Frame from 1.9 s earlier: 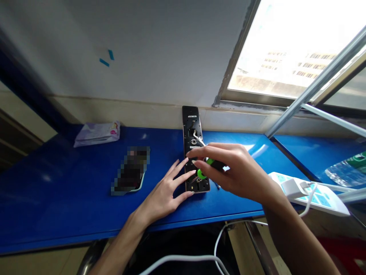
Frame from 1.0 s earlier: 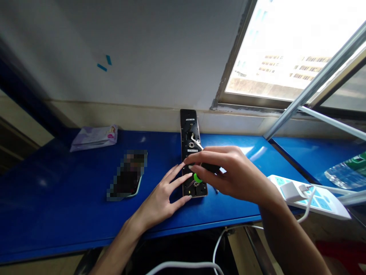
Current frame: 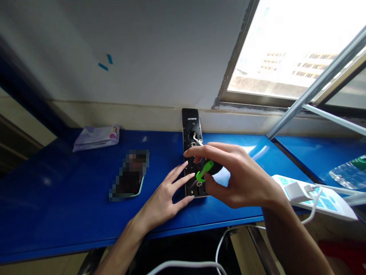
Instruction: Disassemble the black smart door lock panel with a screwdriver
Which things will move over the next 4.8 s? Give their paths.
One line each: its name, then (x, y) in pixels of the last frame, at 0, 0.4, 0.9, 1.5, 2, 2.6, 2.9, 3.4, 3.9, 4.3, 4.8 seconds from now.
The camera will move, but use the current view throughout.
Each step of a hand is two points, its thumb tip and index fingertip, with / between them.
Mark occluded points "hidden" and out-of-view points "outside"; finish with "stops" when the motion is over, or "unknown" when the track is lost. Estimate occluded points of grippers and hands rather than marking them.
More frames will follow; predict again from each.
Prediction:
green and black screwdriver: (203, 173) (203, 172) (206, 173) (207, 173) (207, 172) (217, 167) (248, 149) (256, 153) (254, 152) (238, 154) (231, 175)
small dark screw: hidden hidden hidden hidden (190, 195) (187, 189) (210, 164) (224, 163) hidden hidden hidden
left hand: (192, 196)/(195, 173) (192, 196)/(195, 174) (175, 176)/(172, 158) (184, 193)/(188, 177) (184, 193)/(188, 181) (182, 190)/(186, 190) (206, 165)/(210, 166) (219, 160)/(223, 164) (202, 150)/(202, 137) (174, 148)/(170, 138) (203, 188)/(208, 178)
right hand: (202, 174)/(183, 156) (202, 175)/(185, 156) (204, 172)/(189, 159) (200, 176)/(194, 167) (207, 170)/(192, 156) (219, 163)/(211, 151) (248, 144)/(244, 132) (255, 149)/(250, 138) (256, 147)/(254, 136) (241, 151)/(239, 138) (233, 170)/(223, 158)

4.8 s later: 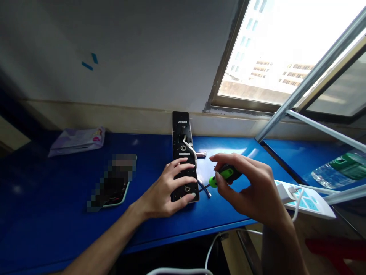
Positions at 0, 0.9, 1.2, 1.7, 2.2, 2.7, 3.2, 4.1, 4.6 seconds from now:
green and black screwdriver: (216, 180) (217, 190) (215, 193) (222, 181) (222, 181) (221, 179) (219, 183) stops
left hand: (191, 194)/(197, 183) (195, 201)/(200, 189) (195, 203)/(199, 188) (193, 203)/(197, 182) stops
right hand: (219, 175)/(208, 163) (217, 184)/(201, 174) (214, 190)/(192, 173) (214, 169)/(210, 165) (213, 169)/(212, 169) (214, 172)/(209, 165) (219, 175)/(203, 163) (217, 177)/(201, 161) (217, 175)/(201, 164)

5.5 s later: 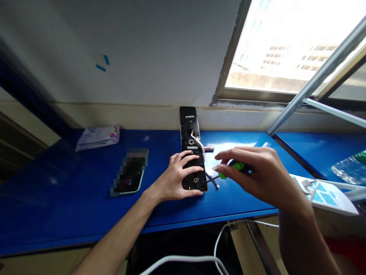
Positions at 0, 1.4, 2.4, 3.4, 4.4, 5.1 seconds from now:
green and black screwdriver: (225, 172) (225, 166) (233, 160) (253, 147) (227, 137) (195, 128)
small dark screw: hidden (205, 182) (206, 175) (224, 159) hidden hidden
left hand: (200, 194)/(203, 171) (200, 192)/(204, 171) (203, 178)/(206, 177) (217, 157)/(219, 162) (188, 155)/(192, 147) (174, 163)/(165, 150)
right hand: (217, 167)/(213, 163) (223, 163)/(211, 145) (236, 155)/(227, 136) (254, 143)/(248, 130) (218, 135)/(217, 121) (189, 133)/(186, 125)

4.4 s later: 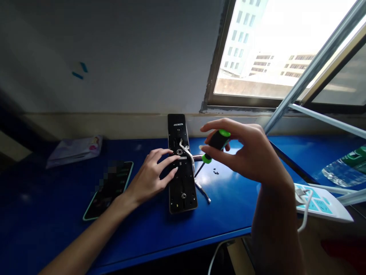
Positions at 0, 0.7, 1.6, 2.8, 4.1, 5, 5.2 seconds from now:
green and black screwdriver: (210, 153) (171, 139) (212, 105) (193, 141) (189, 163) stops
left hand: (176, 168)/(180, 158) (161, 178)/(151, 162) (173, 149)/(169, 138) (174, 151)/(170, 136) (169, 150)/(169, 138) (167, 148)/(168, 141) (167, 149)/(168, 142)
right hand: (202, 149)/(201, 133) (172, 146)/(168, 137) (206, 114)/(210, 109) (199, 146)/(201, 142) (189, 160)/(192, 159) (177, 148)/(176, 147) (180, 148)/(180, 149)

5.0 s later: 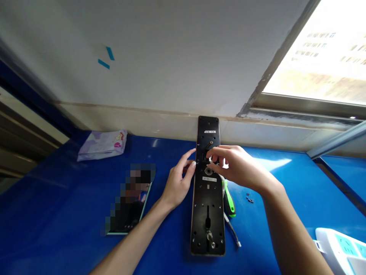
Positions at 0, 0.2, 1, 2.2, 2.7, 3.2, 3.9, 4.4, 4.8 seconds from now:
black metal lock back plate: (209, 180) (209, 180) (209, 180) (209, 180) (209, 180) (209, 179) (211, 181) (234, 190) (277, 229)
white wrapped connector cable: (223, 189) (223, 189) (223, 189) (223, 189) (223, 189) (223, 189) (223, 189) (223, 189) (248, 188)
left hand: (197, 162)/(197, 150) (196, 163)/(197, 151) (196, 163)/(196, 151) (197, 163)/(196, 152) (197, 164)/(197, 151) (198, 164)/(197, 151) (202, 168)/(202, 174) (202, 175)/(210, 162) (235, 175)/(242, 156)
right hand: (209, 164)/(207, 163) (212, 165)/(212, 166) (222, 167)/(218, 165) (215, 156)/(215, 150) (206, 153)/(211, 150) (210, 143)/(206, 143) (213, 142)/(210, 141) (238, 137)/(229, 139) (264, 144)/(253, 145)

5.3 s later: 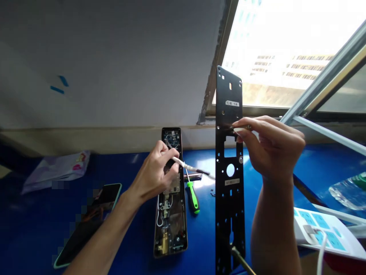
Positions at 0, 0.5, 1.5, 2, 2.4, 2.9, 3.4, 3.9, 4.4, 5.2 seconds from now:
black metal lock back plate: (231, 183) (243, 188) (229, 183) (226, 187) stops
white wrapped connector cable: (184, 165) (197, 205) (194, 208) (186, 194) (182, 189) (183, 181) (177, 177) (162, 177) (206, 192) (213, 170)
left hand: (178, 163)/(180, 162) (201, 185)/(194, 196) (197, 190)/(193, 197) (171, 181)/(178, 176) (154, 177)/(158, 164) (161, 158)/(161, 145) (163, 150)/(163, 139) (166, 151)/(162, 136) (200, 152)/(211, 144) (201, 184)/(207, 183)
right hand: (235, 132)/(231, 128) (229, 156)/(229, 151) (217, 161)/(216, 156) (194, 172)/(196, 169) (184, 162)/(177, 149) (178, 154)/(172, 151) (171, 146)/(173, 141) (170, 144)/(172, 138) (221, 150)/(211, 141) (213, 178)/(215, 173)

